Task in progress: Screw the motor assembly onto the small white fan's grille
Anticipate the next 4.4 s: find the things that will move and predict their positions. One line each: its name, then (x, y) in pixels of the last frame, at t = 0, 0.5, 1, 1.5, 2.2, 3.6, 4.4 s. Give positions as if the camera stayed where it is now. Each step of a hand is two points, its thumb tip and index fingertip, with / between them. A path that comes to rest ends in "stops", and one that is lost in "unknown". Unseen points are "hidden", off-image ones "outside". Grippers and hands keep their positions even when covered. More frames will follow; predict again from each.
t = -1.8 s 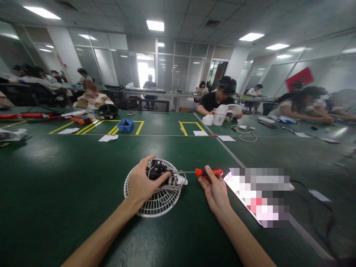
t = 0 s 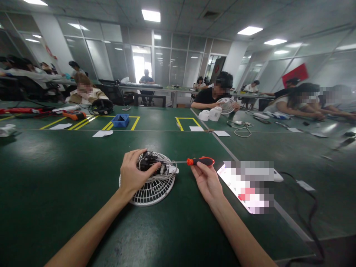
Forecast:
right hand: (197, 162)/(204, 160) (194, 161)/(200, 164) (196, 158)/(198, 164) (198, 159)/(201, 160) (197, 161)/(205, 162) stops

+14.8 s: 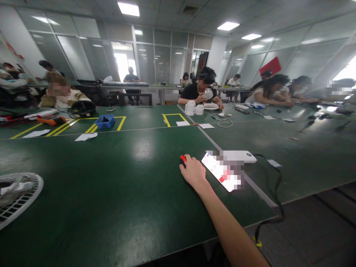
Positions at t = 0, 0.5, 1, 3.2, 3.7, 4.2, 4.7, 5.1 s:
white fan grille with black motor assembly: (10, 197) (10, 197) (10, 197) hidden (133, 162) (145, 162) stops
red and black screwdriver: (185, 162) (185, 162) (182, 162) (188, 171) stops
right hand: (182, 164)/(184, 158) (182, 164)/(184, 158) (180, 164)/(182, 153) (156, 178)/(163, 163) (156, 180)/(157, 166) (177, 160)/(170, 157) (174, 160)/(167, 155) (165, 170)/(154, 170)

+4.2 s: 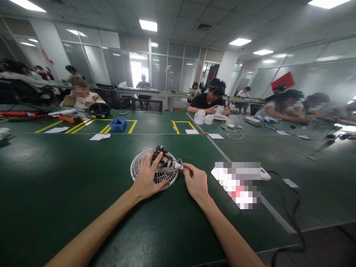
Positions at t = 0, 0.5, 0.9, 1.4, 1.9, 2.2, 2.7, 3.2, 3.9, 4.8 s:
red and black screwdriver: (199, 182) (199, 182) (199, 182) (199, 182) (199, 182) (199, 182) (199, 182) (199, 182) hidden (192, 178)
left hand: (166, 177)/(161, 152) (167, 181)/(164, 156) (166, 182)/(172, 168) (166, 182)/(173, 170) (166, 183)/(170, 176) (166, 184)/(170, 177) (166, 186)/(172, 178) (163, 185)/(169, 181) (152, 171)/(154, 170) (158, 173)/(159, 171)
right hand: (187, 168)/(179, 165) (185, 169)/(177, 162) (175, 178)/(165, 177) (171, 182)/(163, 186) (169, 185)/(163, 191) (168, 185)/(162, 192) (163, 188)/(161, 196) (160, 191)/(158, 197) (185, 166)/(183, 170) (189, 167)/(191, 161)

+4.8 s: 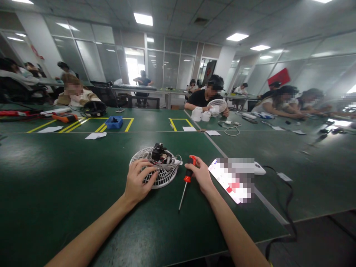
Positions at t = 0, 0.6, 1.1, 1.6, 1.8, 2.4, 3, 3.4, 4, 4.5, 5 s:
red and black screwdriver: (189, 175) (191, 166) (191, 164) (190, 164) (190, 164) (191, 163) (191, 163) (192, 164) (191, 164) (188, 162) (187, 162)
right hand: (186, 164)/(188, 158) (195, 156)/(199, 158) (196, 155)/(200, 158) (196, 156)/(199, 157) (196, 157)/(200, 157) (195, 156)/(200, 156) (196, 157)/(200, 156) (198, 161)/(200, 156) (195, 157)/(199, 156) stops

